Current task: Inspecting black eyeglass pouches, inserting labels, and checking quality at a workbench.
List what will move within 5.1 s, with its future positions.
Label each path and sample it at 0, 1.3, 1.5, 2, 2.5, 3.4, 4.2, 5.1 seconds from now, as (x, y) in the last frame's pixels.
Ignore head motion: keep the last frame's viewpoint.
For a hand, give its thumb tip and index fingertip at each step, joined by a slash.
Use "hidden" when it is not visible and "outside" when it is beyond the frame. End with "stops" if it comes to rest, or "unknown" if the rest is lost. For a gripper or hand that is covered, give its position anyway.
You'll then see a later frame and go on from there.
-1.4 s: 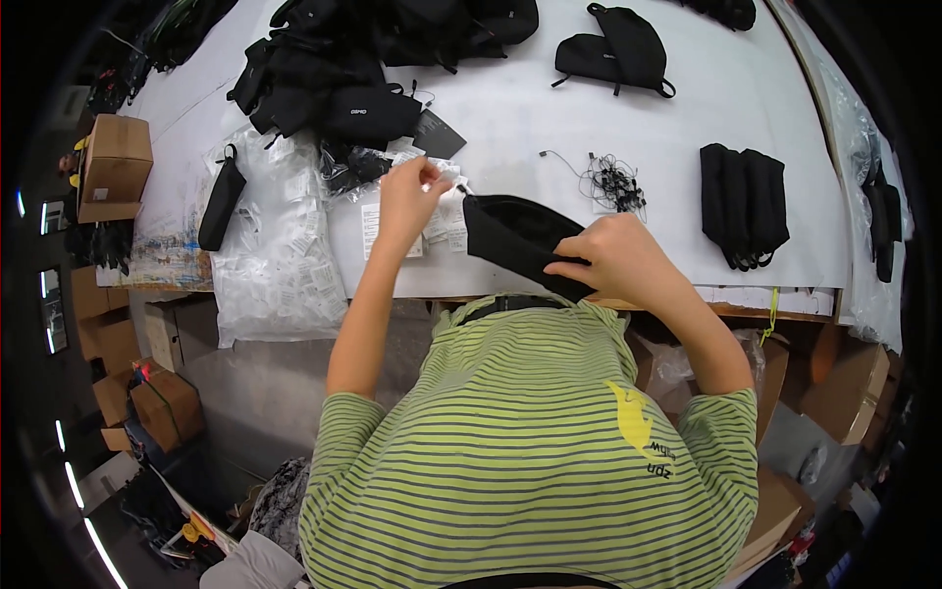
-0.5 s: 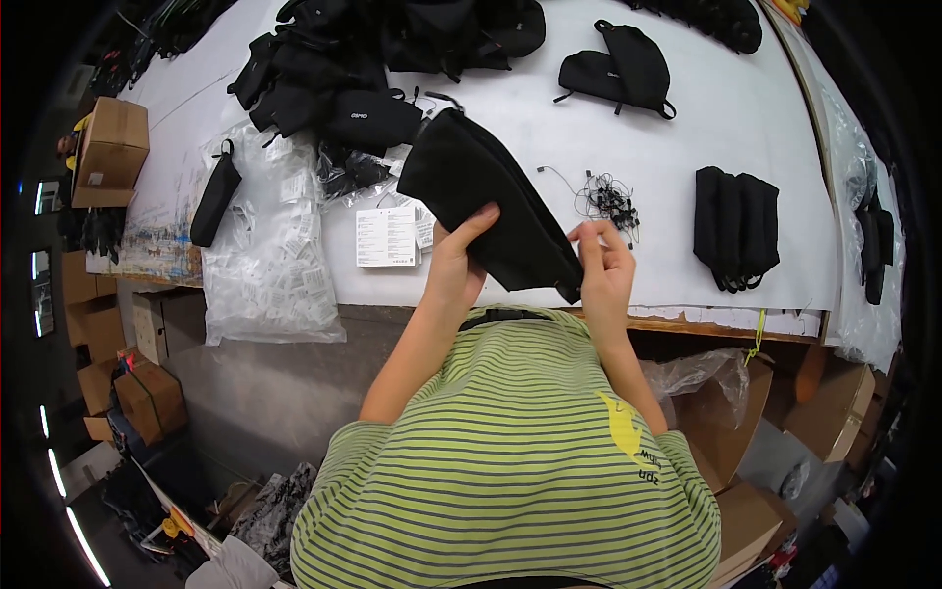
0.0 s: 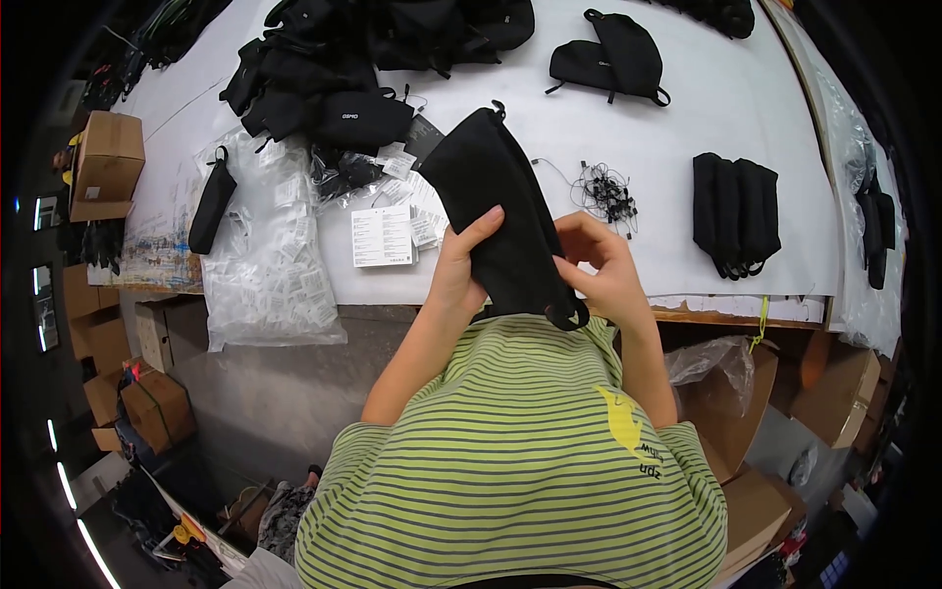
black zip pouch: (500, 214) (515, 241) (473, 206) (480, 217) (468, 189) (547, 281) (775, 211) (778, 215)
left hand: (497, 211)/(500, 193) (514, 219)/(522, 211) (459, 182)/(484, 184) (471, 196)/(479, 176) (444, 179)/(456, 171) (468, 265)/(478, 250) (359, 253)/(327, 241) (430, 250)/(386, 224)
right hand: (546, 262)/(543, 241) (563, 204)/(570, 198) (528, 271)/(531, 264) (528, 263)/(532, 256) (530, 265)/(530, 218) (608, 295)/(586, 262) (772, 243)/(782, 227) (623, 180)/(632, 185)

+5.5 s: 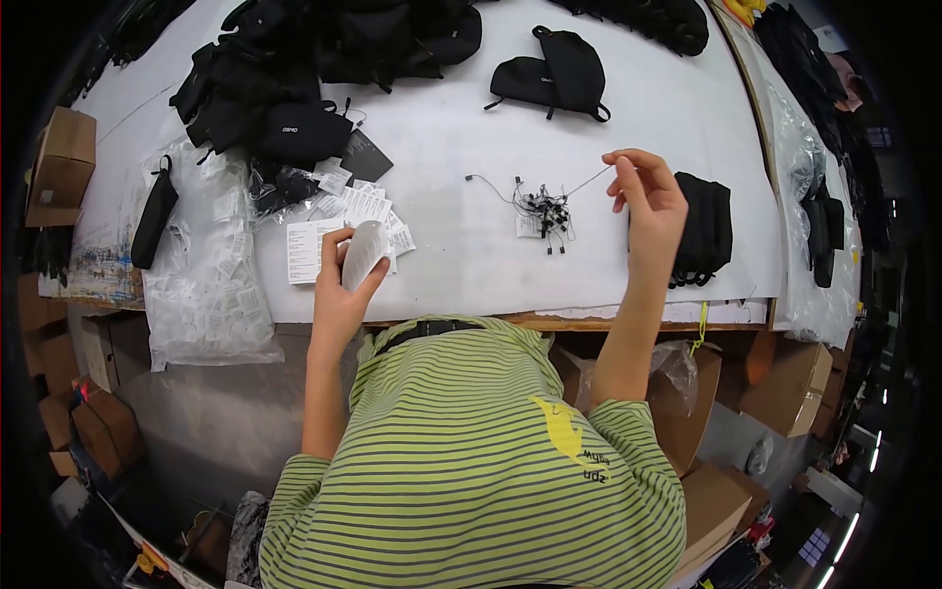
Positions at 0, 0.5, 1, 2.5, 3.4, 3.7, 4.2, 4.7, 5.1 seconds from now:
black zip pouch: hidden hidden hidden hidden (370, 171) (377, 183) (398, 212) stops
black zip pouch: hidden hidden hidden outside (447, 133) (442, 147) stops
black and white hang tag: (365, 255) (387, 265) (394, 272) (481, 196) (518, 224) (535, 204) (503, 234) (477, 260) (479, 246)
black tag string: (589, 180) (507, 200) (429, 252) (494, 209) (542, 211) (571, 201) (441, 262) (447, 254) (464, 264)
left hand: (386, 264)/(355, 235) (404, 276)/(388, 255) (408, 269)/(405, 254) outside/(352, 28) (406, 241)/(440, 200) (418, 256)/(440, 235) (432, 268)/(426, 263) (393, 241)/(389, 242) (448, 266)/(449, 261)
right hand: (613, 161)/(609, 159) (506, 196)/(500, 199) (436, 261)/(439, 255) (489, 220)/(494, 222) (538, 226)/(539, 226) (559, 221)/(559, 216) (457, 266)/(461, 260) (490, 251)/(496, 239) (482, 256)/(486, 257)

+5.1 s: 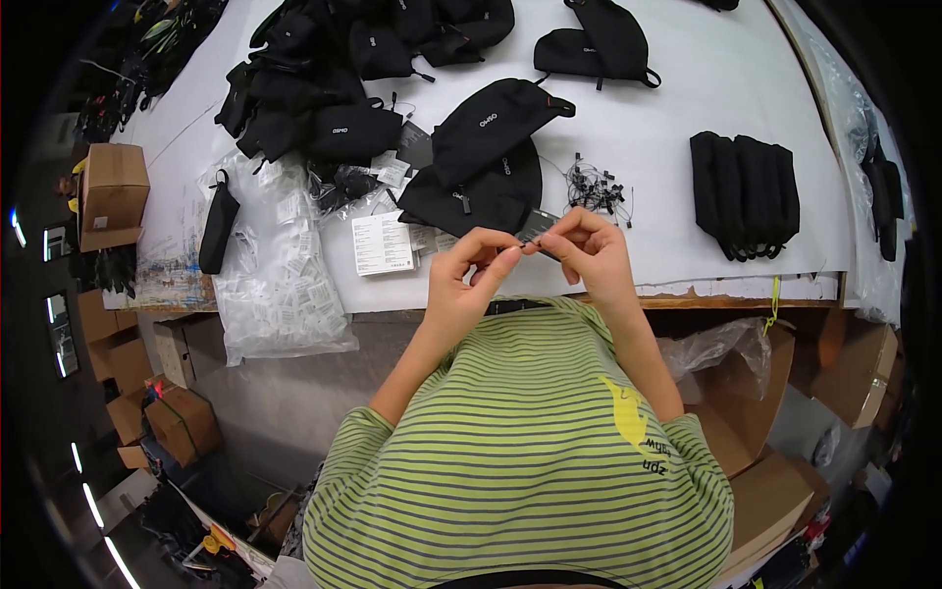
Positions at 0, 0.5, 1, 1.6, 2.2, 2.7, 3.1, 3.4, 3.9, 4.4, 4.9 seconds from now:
black zip pouch: (453, 205) (453, 205) (453, 205) (432, 210) (472, 246) (473, 272) (472, 269) (474, 273) (477, 274) (432, 258) (497, 294)
black and white hang tag: (539, 228) (535, 227) (537, 275) (526, 300) hidden hidden hidden hidden (566, 257) (611, 246) (616, 162)
black tag string: (525, 247) (528, 249) (520, 265) hidden hidden hidden hidden hidden hidden (547, 231) (618, 235)
left hand: (510, 251)/(510, 245) (516, 259)/(513, 256) (515, 269)/(505, 259) (521, 331)/(518, 322) (468, 271)/(461, 245) (465, 290)/(474, 274) (458, 291)/(471, 272) (464, 294)/(471, 283) (473, 301)/(466, 285) (416, 283)/(407, 272) (483, 322)/(477, 309)
right hand: (543, 238)/(547, 238) (534, 244)/(535, 243) (521, 268)/(528, 268) (452, 236)/(451, 222) (509, 240)/(512, 233) (512, 279)/(513, 267) (511, 266)/(511, 252) (513, 267)/(511, 255) (551, 277)/(531, 225) (591, 268)/(596, 222) (621, 172)/(595, 170)

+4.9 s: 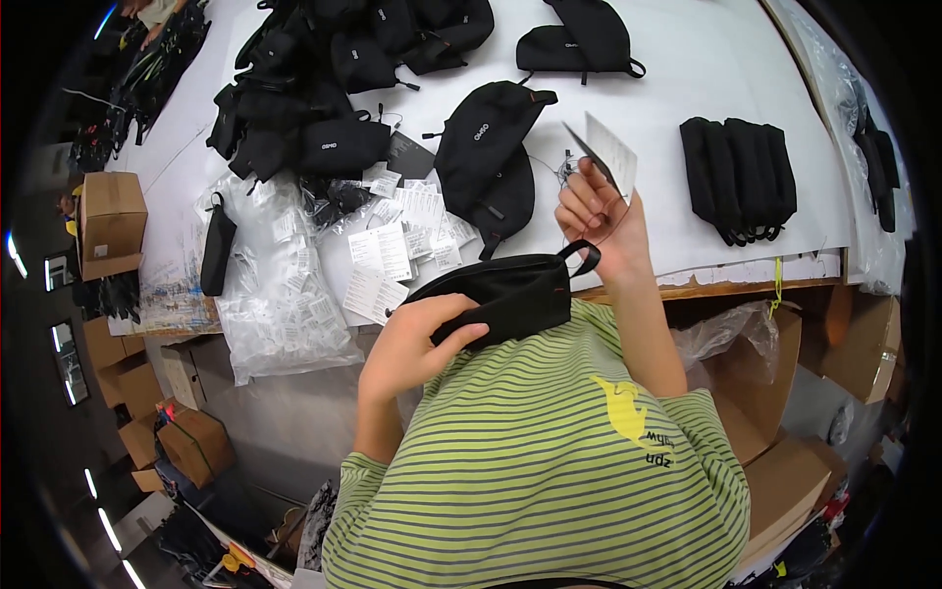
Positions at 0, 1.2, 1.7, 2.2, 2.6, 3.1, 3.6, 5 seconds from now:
black zip pouch: (493, 299) (482, 296) (488, 295) (501, 278) (491, 251) (455, 215) (504, 260) (489, 263)
white printed tag: (374, 294) (362, 305) (361, 263) (358, 268) (358, 268) (358, 268) (358, 268) hidden
small white desiccant packet: hidden hidden hidden (392, 169) (497, 221) hidden hidden hidden
left hand: (482, 328)/(475, 316) (378, 299)/(342, 285) (362, 238)/(337, 232) (394, 183)/(380, 183) (479, 227)/(468, 210) (456, 213)/(472, 192) (521, 247)/(517, 218) (464, 253)/(453, 217)
right hand: (610, 166)/(583, 166) (550, 315)/(560, 292) (549, 319)/(558, 299) (560, 306)/(570, 296) (551, 277)/(568, 271) (547, 241)/(549, 231) (551, 171)/(544, 149) (583, 244)/(580, 214)

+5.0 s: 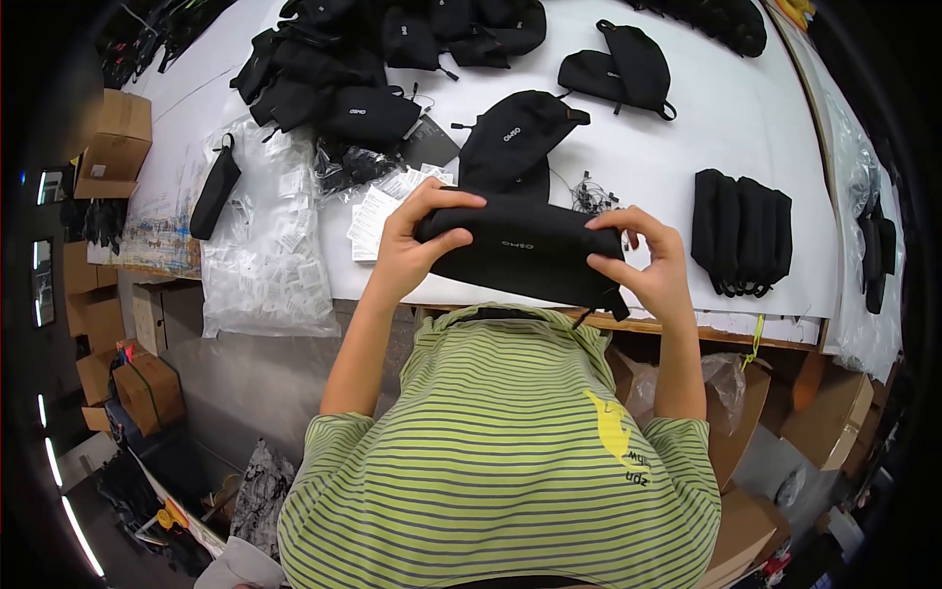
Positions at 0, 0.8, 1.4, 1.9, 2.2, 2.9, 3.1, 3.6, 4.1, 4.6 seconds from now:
black zip pouch: (523, 250) (822, 245) (791, 238) stops
black and white hang tag: (380, 221) (380, 221) (385, 226) (390, 222) (450, 227) (497, 256) (497, 258) (514, 268) (512, 302) (511, 281)
black tag string: hidden hidden hidden (632, 209) (657, 191) (536, 236) (534, 236) (551, 247) (530, 287) (522, 265)
left hand: (474, 244)/(472, 206) (370, 239)/(335, 215) (361, 238)/(342, 237) (384, 228)/(357, 207) (470, 240)/(455, 222) (510, 257)/(507, 237) (509, 259)/(514, 235) (512, 279)/(523, 255) (520, 287)/(522, 288) (508, 252)/(504, 252)
right hand: (591, 259)/(595, 231) (809, 279)/(831, 277) (663, 244)/(669, 235) (643, 201)/(646, 201) (665, 195)/(663, 193) (540, 247)/(546, 236) (539, 243)/(545, 234) (540, 256)/(547, 250) (534, 296)/(541, 286) (525, 286)/(530, 291)

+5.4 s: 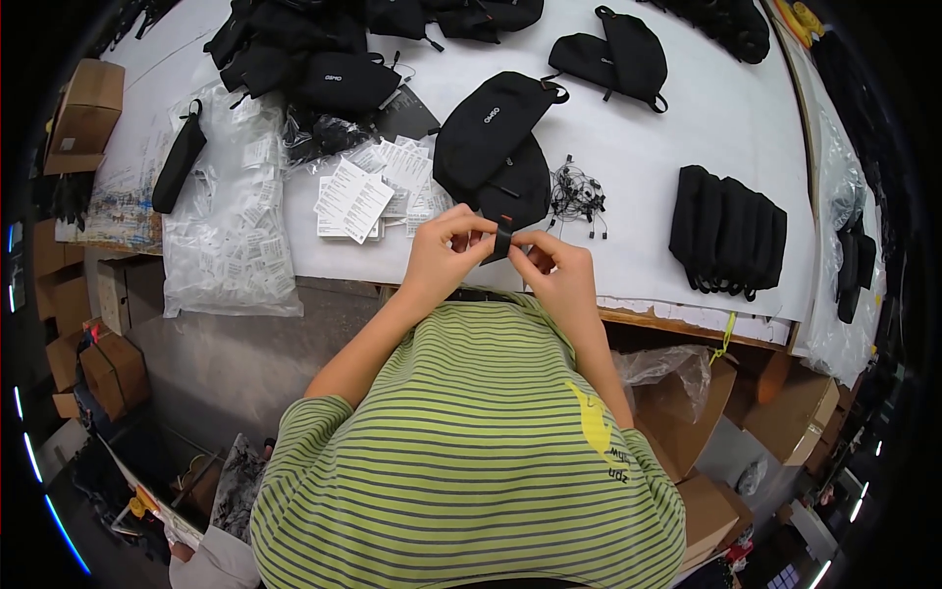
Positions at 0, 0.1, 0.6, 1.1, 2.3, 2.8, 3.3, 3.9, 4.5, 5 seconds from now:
black zip pouch: (512, 194) (512, 194) (512, 196) (512, 196) (501, 210) (497, 229) (494, 254) (448, 226) (440, 280) (460, 307)
black and white hang tag: (512, 262) (515, 261) (529, 259) (524, 274) (526, 299) (528, 283) (524, 300) (572, 248) (647, 228) (569, 192)
black tag string: (503, 236) (502, 236) (515, 250) (513, 253) hidden hidden hidden (538, 233) (571, 231) (579, 257)
left hand: (493, 243)/(491, 236) (488, 235)/(484, 229) (497, 253)/(494, 255) (502, 261)/(497, 259) (514, 318)/(506, 309) (476, 245)/(489, 220) (462, 262)/(473, 243) (421, 247)/(411, 232) (410, 284)/(394, 266) (436, 326)/(422, 304)
right hand: (511, 251)/(513, 244) (513, 250)/(517, 243) (535, 250)/(538, 244) (515, 246)/(519, 248) (492, 234)/(508, 193) (541, 253)/(529, 219) (551, 270)/(528, 242) (554, 272)/(545, 234) (648, 240)/(656, 235) (575, 188)/(549, 196)

